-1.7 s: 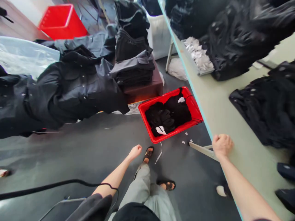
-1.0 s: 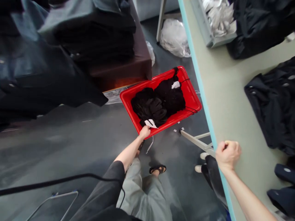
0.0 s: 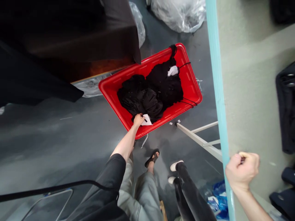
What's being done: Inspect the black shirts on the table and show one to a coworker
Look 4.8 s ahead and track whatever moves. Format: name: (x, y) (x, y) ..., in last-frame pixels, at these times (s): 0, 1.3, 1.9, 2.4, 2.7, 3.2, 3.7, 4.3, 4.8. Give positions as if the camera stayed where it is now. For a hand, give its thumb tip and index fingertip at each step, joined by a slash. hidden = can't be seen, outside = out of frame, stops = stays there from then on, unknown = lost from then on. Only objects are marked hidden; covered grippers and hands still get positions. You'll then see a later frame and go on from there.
bundle of black garments with white tag: (142, 103) (156, 166) (172, 182) (171, 188) (164, 180) (153, 161) (147, 157) (147, 164) (157, 164)
left hand: (143, 117)/(143, 115) outside outside outside outside outside outside outside outside

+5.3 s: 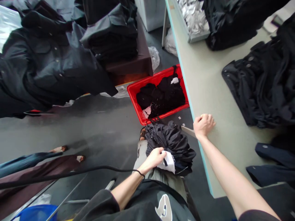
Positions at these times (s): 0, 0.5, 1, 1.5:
bundle of black garments with white tag: (170, 146) (160, 124) (147, 94) (147, 101)
left hand: (164, 154)/(160, 155) (154, 130)/(149, 133) (145, 102)/(142, 104) (148, 106)/(148, 108)

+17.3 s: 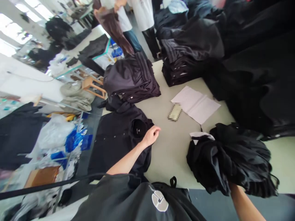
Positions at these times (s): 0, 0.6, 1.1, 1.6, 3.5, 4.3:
left hand: (157, 130)/(159, 130) (128, 144)/(130, 138) (130, 143)/(128, 133) (156, 161)/(158, 155) (179, 118)/(172, 109) (177, 123)/(169, 115)

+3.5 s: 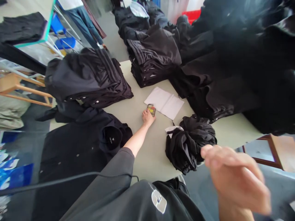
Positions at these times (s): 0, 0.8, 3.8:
left hand: (155, 118)/(147, 110) (154, 123)/(145, 116) outside
right hand: (227, 158)/(214, 155) (180, 136)/(176, 135) outside

